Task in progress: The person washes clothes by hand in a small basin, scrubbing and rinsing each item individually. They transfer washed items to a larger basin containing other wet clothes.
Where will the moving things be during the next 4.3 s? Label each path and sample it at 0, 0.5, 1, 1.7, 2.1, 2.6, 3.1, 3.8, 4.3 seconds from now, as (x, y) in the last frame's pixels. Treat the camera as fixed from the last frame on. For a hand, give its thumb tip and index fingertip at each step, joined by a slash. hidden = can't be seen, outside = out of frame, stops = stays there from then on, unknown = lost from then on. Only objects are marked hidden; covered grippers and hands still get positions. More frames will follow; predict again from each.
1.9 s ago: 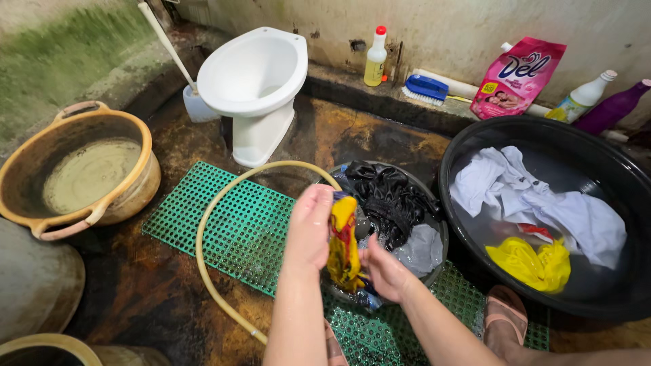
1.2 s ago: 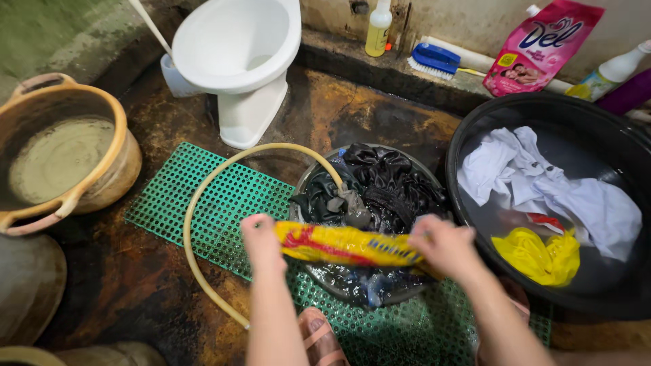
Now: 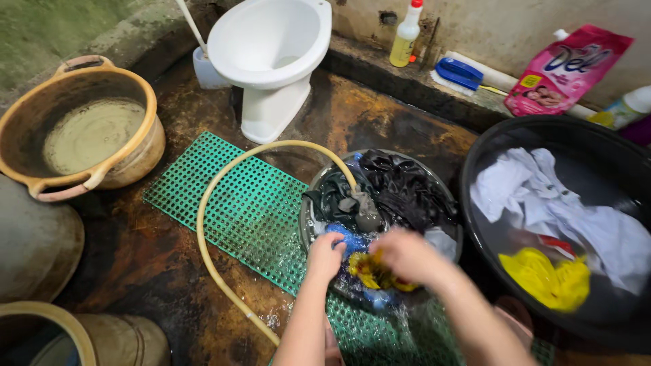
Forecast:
yellow garment with red and dark print: (376, 270) (391, 244) (426, 230) (391, 267) (374, 242) (385, 250) (517, 242) (525, 242) (525, 242)
small dark blue-grey patterned garment: (376, 299) (376, 299) hidden hidden hidden hidden (383, 294) (335, 257) (351, 266)
left hand: (344, 245)/(340, 237) (382, 278)/(373, 240) (412, 247)/(408, 216) (400, 246)/(393, 246) (354, 216)/(363, 216) (397, 241)/(398, 244) (387, 297)/(374, 289) (353, 245)/(361, 245) (342, 249)/(352, 250)
right hand: (381, 256)/(371, 250) (412, 224)/(407, 217) (480, 213)/(445, 204) (386, 236)/(381, 241) (403, 263)/(400, 232) (376, 267)/(376, 257) (483, 250)/(529, 227) (350, 261)/(352, 251) (353, 267)/(358, 253)

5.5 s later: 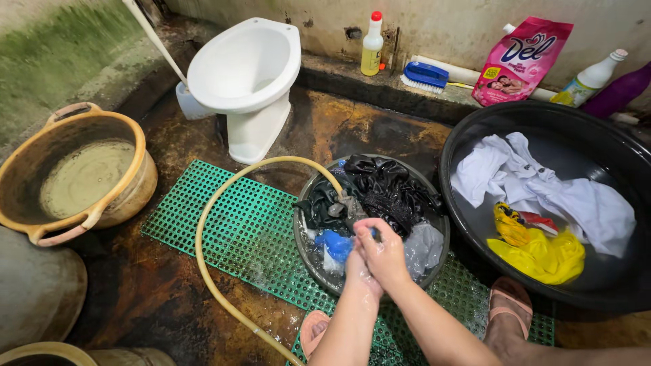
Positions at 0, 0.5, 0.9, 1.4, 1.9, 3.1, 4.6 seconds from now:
small dark blue-grey patterned garment: (368, 240) (420, 251) (484, 218) stops
navy dotted underwear with blue trim: (339, 168) (339, 168) (339, 168) (339, 169) (372, 219) (362, 268) (391, 248)
left hand: (359, 235)/(373, 237) (410, 232)/(419, 237) (384, 220)/(384, 213) (359, 218)/(357, 209) (362, 220)/(372, 222) (357, 283)/(347, 269) (319, 236)/(321, 233)
right hand: (360, 231)/(359, 228) (425, 214)/(424, 228) (454, 193)/(471, 177) (344, 186)/(334, 171) (389, 236)/(389, 241) (371, 307)/(369, 289) (467, 244)/(462, 245)

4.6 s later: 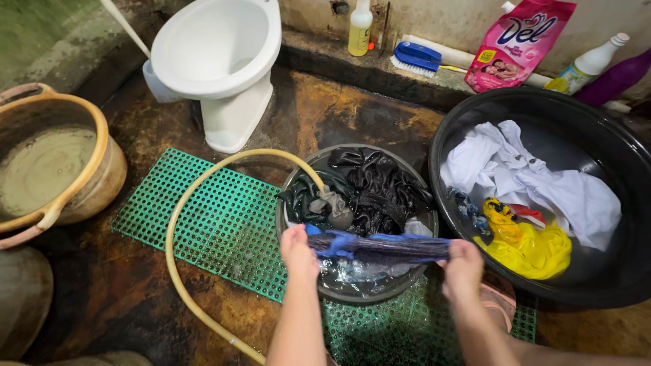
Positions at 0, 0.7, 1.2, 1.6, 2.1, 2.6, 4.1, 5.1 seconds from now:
navy dotted underwear with blue trim: (376, 247) (382, 266) (382, 256) (314, 265) (362, 255) (374, 259) (362, 253) (358, 251)
left hand: (302, 232)/(304, 228) (348, 272)/(336, 263) (342, 228)/(347, 223) (323, 242)/(333, 244) (330, 244)/(329, 239) (336, 252)/(341, 250) (352, 276)/(345, 257) (307, 239)/(300, 231)
right hand: (455, 242)/(449, 242) (418, 254)/(427, 238) (372, 265)/(371, 239) (318, 264)/(322, 257) (396, 246)/(405, 247) (421, 238)/(423, 238) (378, 282)/(365, 253) (408, 247)/(418, 219)

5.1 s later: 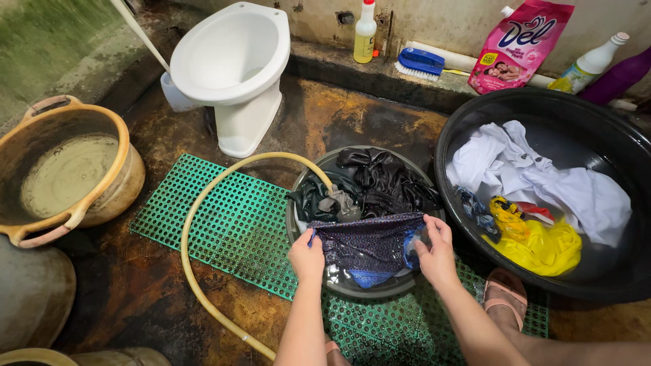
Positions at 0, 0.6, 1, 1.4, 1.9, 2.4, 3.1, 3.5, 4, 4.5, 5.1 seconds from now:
navy dotted underwear with blue trim: (366, 247) (375, 251) (380, 257) (380, 257) (380, 257) (383, 236) (367, 256) (366, 265) (364, 238) (370, 266) (369, 254)
left hand: (317, 237)/(309, 229) (336, 248)/(338, 235) (357, 255)/(353, 247) (361, 258)/(365, 240) (366, 268)/(369, 242) (362, 213)/(370, 203) (353, 246)/(344, 231) (350, 244)/(348, 242) (338, 225)/(336, 224) (359, 249)/(361, 239) (335, 232)/(333, 231)
right hand: (416, 243)/(425, 215) (416, 242)/(419, 225) (403, 253)/(403, 240) (390, 279)/(386, 258) (389, 289)/(381, 261) (400, 236)/(399, 228) (383, 251)/(380, 235) (379, 253)/(377, 244) (390, 227)/(395, 205) (384, 264)/(383, 263) (395, 223)/(411, 228)

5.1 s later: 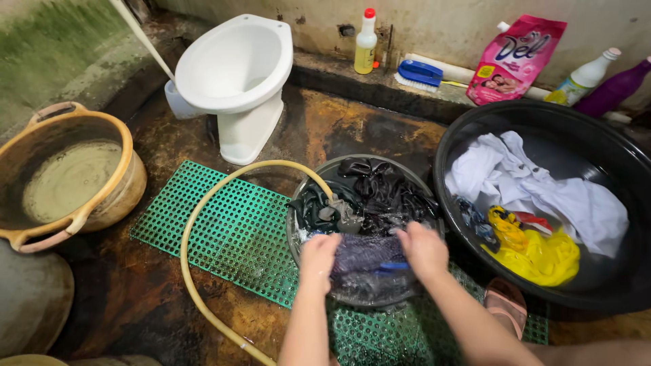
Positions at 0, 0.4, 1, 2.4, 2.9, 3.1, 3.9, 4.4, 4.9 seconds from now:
navy dotted underwear with blue trim: (368, 260) (371, 268) (345, 244) (375, 232) (361, 263) (368, 294) (370, 251) (395, 264) (405, 280)
left hand: (334, 238)/(333, 238) (363, 292)/(351, 271) (297, 225)/(302, 221) (357, 238)/(360, 221) (349, 270)/(347, 261) (356, 290)/(355, 285) (348, 230)/(367, 234) (389, 251)/(404, 254) (402, 270)/(414, 268)
right hand: (394, 229)/(409, 235) (372, 298)/(367, 284) (398, 247)/(396, 244) (406, 226)/(390, 225) (384, 269)/(376, 254) (382, 295)/(371, 281) (358, 266)/(382, 227) (400, 249)/(395, 260) (418, 252)/(418, 273)

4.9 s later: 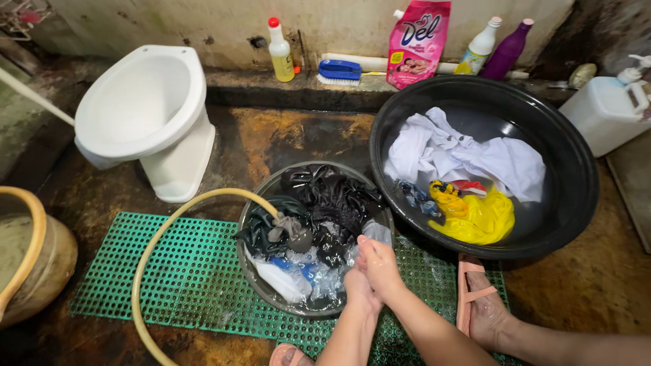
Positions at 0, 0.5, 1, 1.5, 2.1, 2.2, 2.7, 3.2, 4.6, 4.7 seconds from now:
navy dotted underwear with blue trim: (364, 266) (334, 266) (353, 266) (414, 169) stops
white and light blue patterned garment: (317, 279) (331, 270) (345, 261) (359, 253) (319, 274) (310, 270) (312, 265) (320, 269) (334, 279) (332, 273)
left hand: (358, 258)/(368, 253) (307, 256)/(315, 258) (322, 261)/(323, 259) (356, 261)/(348, 261) (299, 257)/(305, 258) (294, 262)/(294, 261) (294, 261)/(293, 265) (330, 287)/(316, 260) (321, 255)/(326, 254) (309, 247)/(318, 247)
right hand: (363, 238)/(368, 258) (327, 270)/(328, 251) (353, 249)/(356, 238) (389, 220)/(383, 218) (318, 250)/(323, 253) (325, 250)/(326, 247) (328, 253)/(327, 244) (327, 253)/(325, 245) (340, 280)/(339, 282) (344, 257)/(341, 260)

